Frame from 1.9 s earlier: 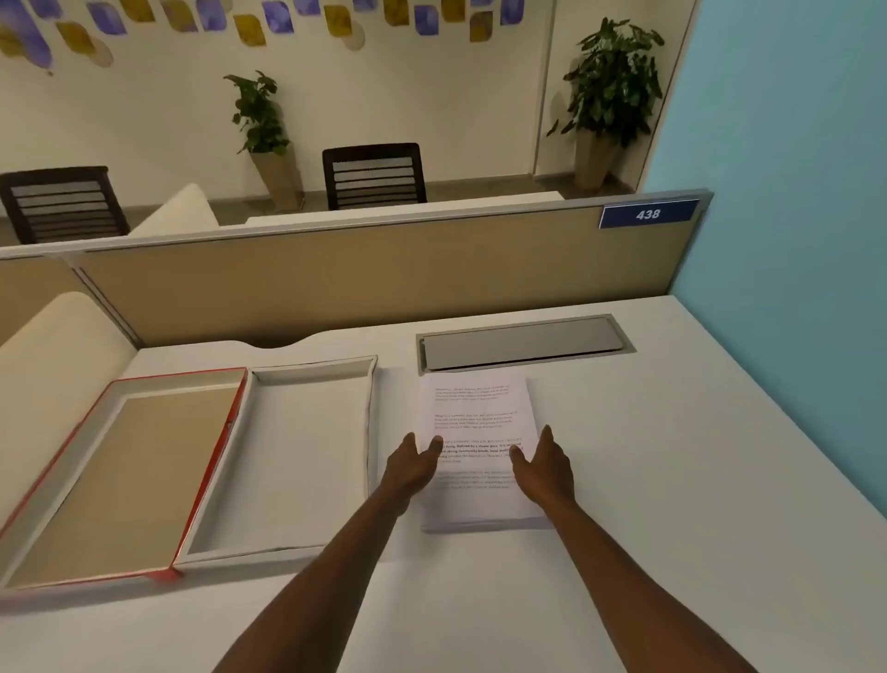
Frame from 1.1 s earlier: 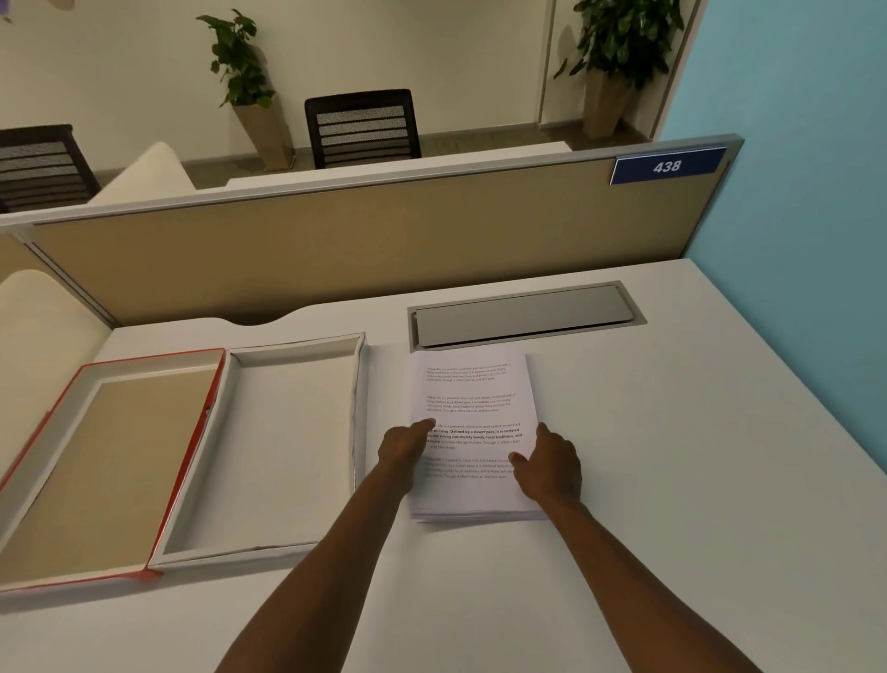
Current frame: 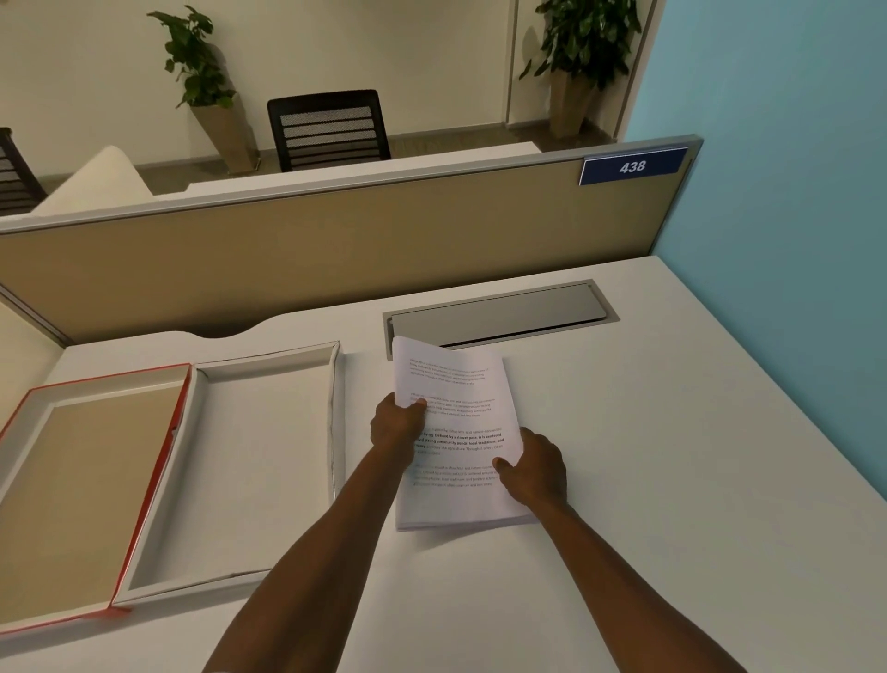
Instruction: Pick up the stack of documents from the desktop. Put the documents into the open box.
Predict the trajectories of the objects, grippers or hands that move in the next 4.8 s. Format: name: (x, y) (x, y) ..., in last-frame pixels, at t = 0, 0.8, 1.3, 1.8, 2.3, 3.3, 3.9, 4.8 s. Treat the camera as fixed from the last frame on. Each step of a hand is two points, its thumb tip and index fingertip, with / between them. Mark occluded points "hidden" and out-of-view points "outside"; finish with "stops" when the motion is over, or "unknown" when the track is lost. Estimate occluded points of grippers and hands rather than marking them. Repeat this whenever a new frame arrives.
stack of printed documents: (459, 436) (468, 404) (467, 418) (463, 417) (461, 414) (213, 460) (233, 462) (241, 456)
left hand: (427, 395)/(416, 399) (430, 419)/(404, 380) (420, 422)/(394, 387) (403, 439)/(391, 403) (391, 459)/(395, 429) (143, 458)/(159, 453) (182, 459)/(186, 455) (218, 481)/(182, 432)
right hand: (490, 451)/(518, 433) (514, 394)/(521, 376) (505, 421)/(523, 378) (511, 443)/(521, 414) (506, 448)/(520, 418) (265, 436)/(287, 419) (278, 448)/(306, 438) (293, 453)/(322, 421)

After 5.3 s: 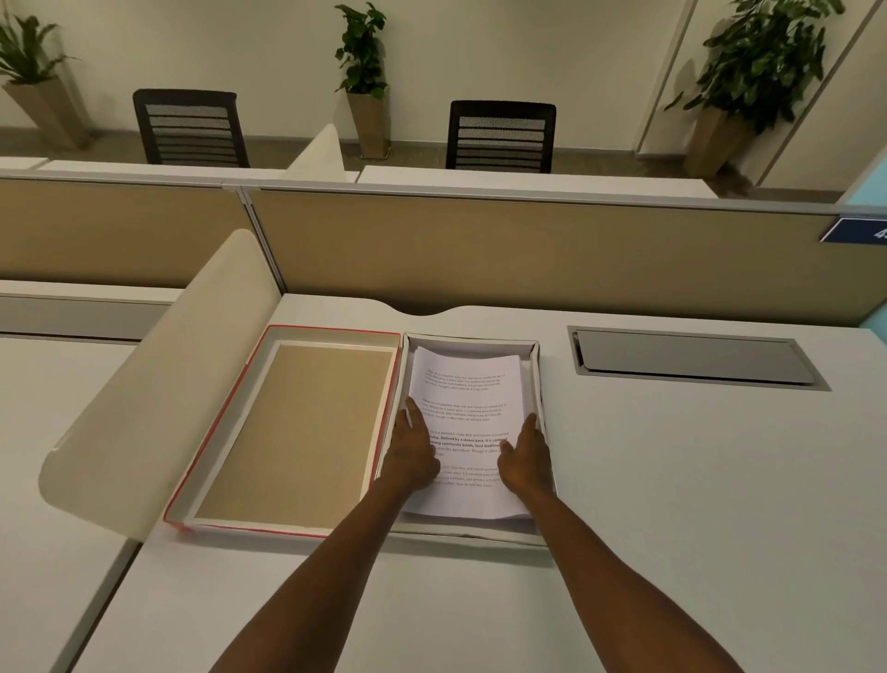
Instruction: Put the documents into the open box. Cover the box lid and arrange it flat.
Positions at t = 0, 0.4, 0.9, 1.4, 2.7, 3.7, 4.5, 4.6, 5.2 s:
orange-edged box lid: (297, 429) (297, 429) (297, 429) (309, 430) (407, 401) (471, 420) (472, 434) stops
left hand: (437, 451)/(411, 397) (435, 453)/(416, 404) (375, 453)/(347, 419) (244, 469)/(199, 437) (447, 433)/(415, 363) (395, 439)/(380, 419) (393, 464)/(375, 435) (393, 467)/(371, 431) (414, 476)/(392, 431)
right hand: (502, 443)/(533, 414) (493, 448)/(499, 432) (435, 473)/(441, 456) (360, 527)/(357, 492) (445, 373)/(452, 363) (547, 451)/(551, 436) (551, 471)/(556, 452) (547, 472)/(556, 449) (512, 475)/(536, 444)

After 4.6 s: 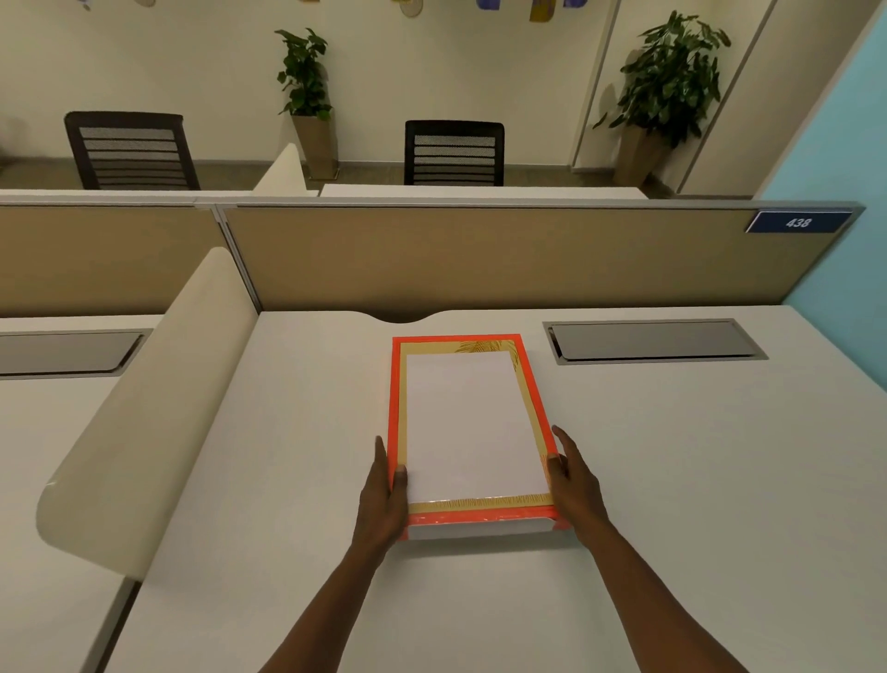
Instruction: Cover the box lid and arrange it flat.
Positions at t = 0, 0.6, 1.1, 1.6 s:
left hand: (407, 464)/(378, 434) (425, 473)/(399, 432) (425, 419)/(400, 386) (420, 415)/(395, 387)
right hand: (550, 452)/(554, 431) (518, 460)/(535, 429) (499, 400)/(518, 374) (502, 405)/(522, 388)

